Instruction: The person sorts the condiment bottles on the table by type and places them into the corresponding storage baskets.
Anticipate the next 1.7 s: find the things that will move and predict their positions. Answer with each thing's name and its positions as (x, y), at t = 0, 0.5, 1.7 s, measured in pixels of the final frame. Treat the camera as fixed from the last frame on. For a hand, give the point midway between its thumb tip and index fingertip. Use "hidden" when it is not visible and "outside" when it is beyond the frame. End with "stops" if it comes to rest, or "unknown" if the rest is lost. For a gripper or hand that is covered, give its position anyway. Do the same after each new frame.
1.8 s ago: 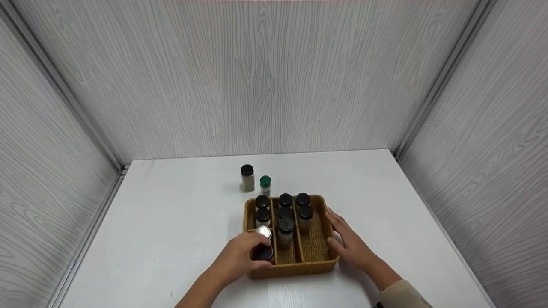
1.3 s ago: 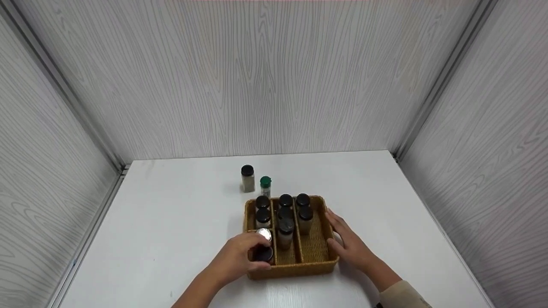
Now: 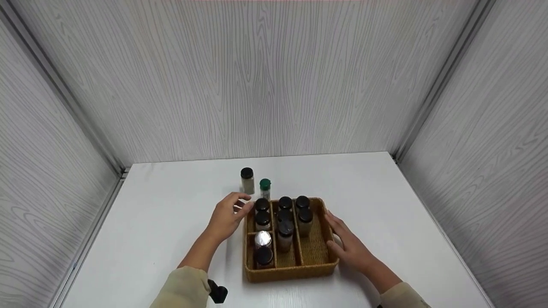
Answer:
left hand: (250, 196) (252, 182) (266, 179)

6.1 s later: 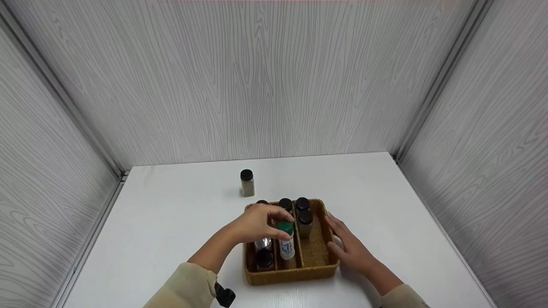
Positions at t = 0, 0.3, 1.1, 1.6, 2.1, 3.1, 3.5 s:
green-capped white spice bottle: (286, 242) (287, 249) (285, 253) stops
left hand: (289, 226) (290, 238) (289, 248) (290, 250) (288, 253) (287, 248) (272, 218)

